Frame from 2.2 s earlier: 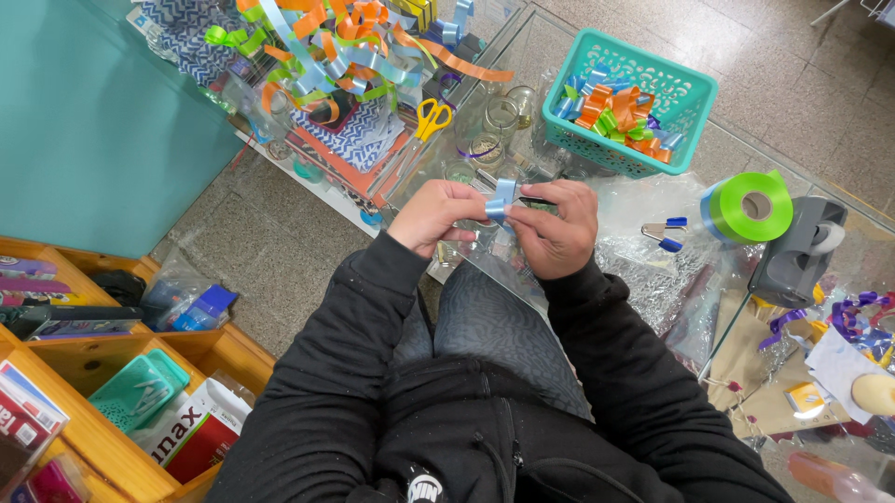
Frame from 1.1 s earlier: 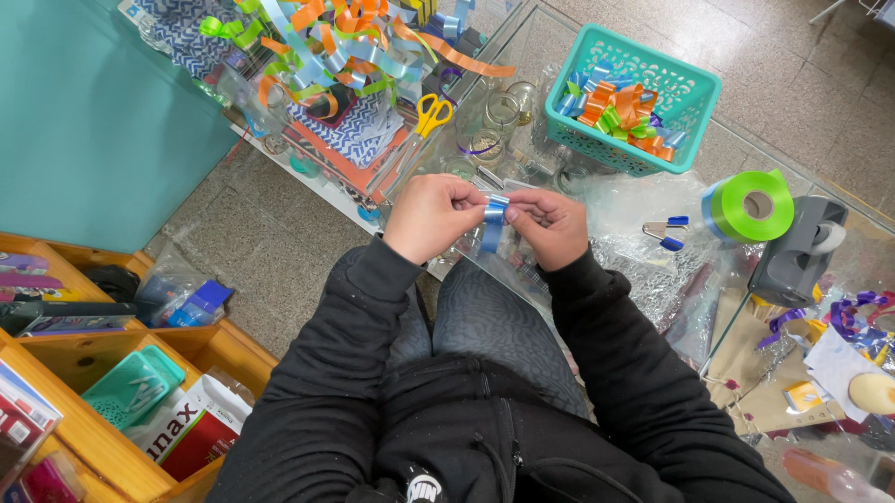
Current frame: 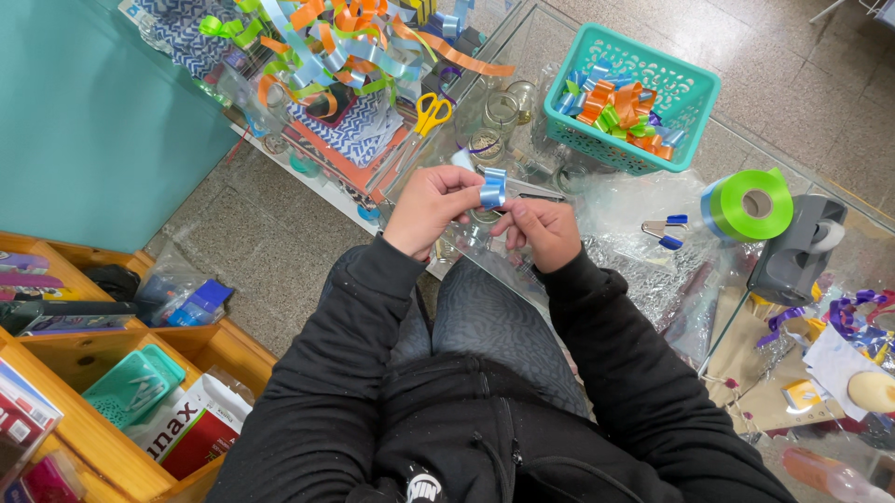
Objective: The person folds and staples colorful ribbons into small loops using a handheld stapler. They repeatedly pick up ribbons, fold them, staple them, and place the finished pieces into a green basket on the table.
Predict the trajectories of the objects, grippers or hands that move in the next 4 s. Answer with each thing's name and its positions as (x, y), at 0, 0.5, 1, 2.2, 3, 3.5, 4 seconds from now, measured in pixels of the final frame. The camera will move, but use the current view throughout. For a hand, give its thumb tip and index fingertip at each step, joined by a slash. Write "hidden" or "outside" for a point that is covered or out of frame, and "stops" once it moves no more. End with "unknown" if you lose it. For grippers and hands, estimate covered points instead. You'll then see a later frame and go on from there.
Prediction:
light blue ribbon: (491, 189) (509, 220) (487, 193) (500, 207) (506, 205) (500, 207) (466, 182)
left hand: (492, 190)/(492, 186) (502, 223)/(508, 219) (482, 184)/(482, 178) (495, 207)/(492, 205) (499, 203)/(497, 194) (494, 206)/(496, 195) (463, 186)/(462, 180)
right hand: (515, 204)/(495, 207) (510, 210)/(505, 215) (526, 198)/(510, 221) (513, 203)/(510, 195) (508, 210)/(533, 155) (504, 212)/(530, 155) (500, 224)/(520, 178)

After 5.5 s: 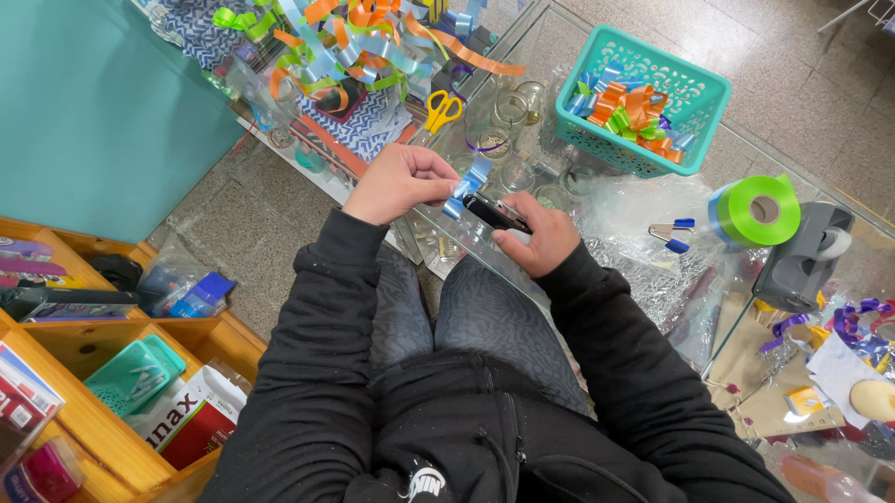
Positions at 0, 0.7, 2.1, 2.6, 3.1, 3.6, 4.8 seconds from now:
light blue ribbon: (466, 187) (444, 159) (584, 87) stops
light blue ribbon: (466, 18) (466, 18) (466, 18) (471, 18) (510, 143) (549, 202) (527, 176)
black and silver stapler: (496, 214) (506, 200) (514, 200) stops
left hand: (452, 192)/(459, 182) (440, 162)/(441, 158) (497, 55)/(486, 19) (484, 42)/(490, 24) (512, 174)/(506, 140) (536, 203)/(537, 186) (514, 210)/(520, 210)
right hand: (490, 234)/(501, 210) (499, 220)/(524, 186) (501, 222)/(523, 184) (502, 222)/(524, 185) (526, 192)/(533, 165) (527, 199)/(527, 194) (542, 188)/(540, 167)

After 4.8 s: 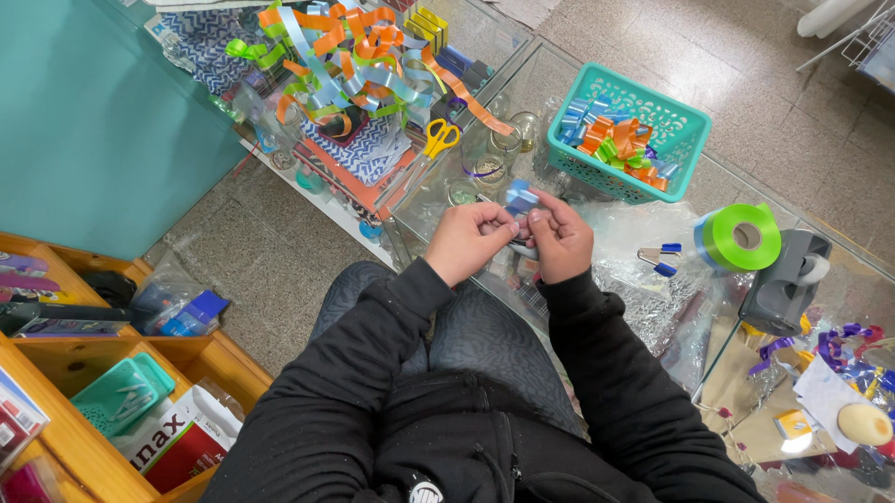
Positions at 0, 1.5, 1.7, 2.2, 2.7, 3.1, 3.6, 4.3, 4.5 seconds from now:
light blue ribbon: (520, 200) (504, 220) (507, 227) (520, 231) (517, 231) (508, 232) (508, 229) (503, 228) (501, 226)
left hand: (508, 231)/(514, 232) (501, 210)/(507, 210) (508, 211)/(508, 208) (522, 219)/(516, 206) (515, 215)/(513, 206) (503, 208)/(507, 228) (505, 231)/(504, 232) (496, 237)/(492, 236) (493, 230)/(493, 227)
right hand: (535, 211)/(533, 191) (511, 225)/(512, 230) (515, 227)/(511, 227) (521, 215)/(529, 212) (524, 218)/(532, 219) (517, 220)/(524, 221) (510, 223)/(519, 207) (512, 224)/(509, 218) (510, 227)/(506, 220)

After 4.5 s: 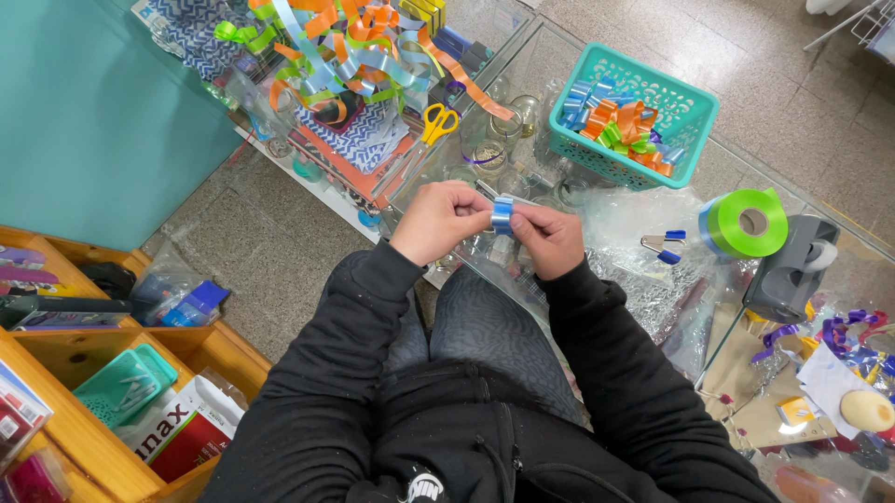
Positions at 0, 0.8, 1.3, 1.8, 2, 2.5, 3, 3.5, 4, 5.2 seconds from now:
light blue ribbon: (502, 214) (505, 212) (505, 213) (507, 213) (506, 216) (506, 226) (503, 220) (467, 191) (456, 190) (454, 215)
black and silver stapler: (510, 205) (510, 205) (510, 205) (510, 205) (510, 205) (510, 205) (510, 205) (502, 212) (497, 215) (488, 235)
left hand: (493, 217)/(493, 215) (498, 214)/(500, 210) (496, 212)/(496, 211) (500, 217)/(500, 209) (497, 217)/(499, 211) (500, 227)/(502, 222) (496, 219)/(499, 210) (466, 190)/(466, 183) (454, 190)/(453, 178) (445, 209)/(454, 199)
right hand: (511, 215)/(507, 208) (524, 212)/(517, 219) (519, 212)/(514, 215) (513, 219)/(512, 215) (511, 219)/(511, 217) (511, 224)/(513, 227) (509, 219)/(512, 218) (495, 237)/(512, 192) (496, 239)/(502, 204) (487, 252)/(491, 217)

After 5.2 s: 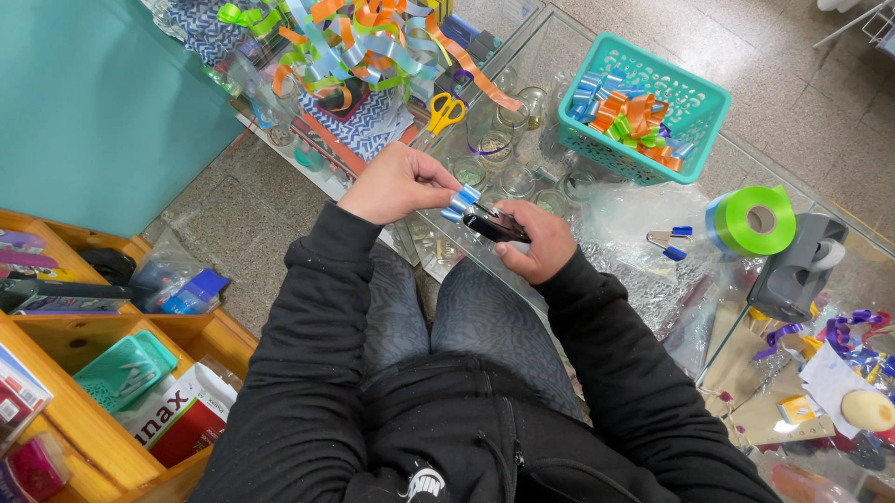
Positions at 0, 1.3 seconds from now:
light blue ribbon: (460, 204) (511, 87)
black and silver stapler: (495, 225) (502, 205)
left hand: (451, 198)/(461, 188) (503, 87)/(505, 94)
right hand: (492, 243)/(496, 208) (495, 228)/(516, 187)

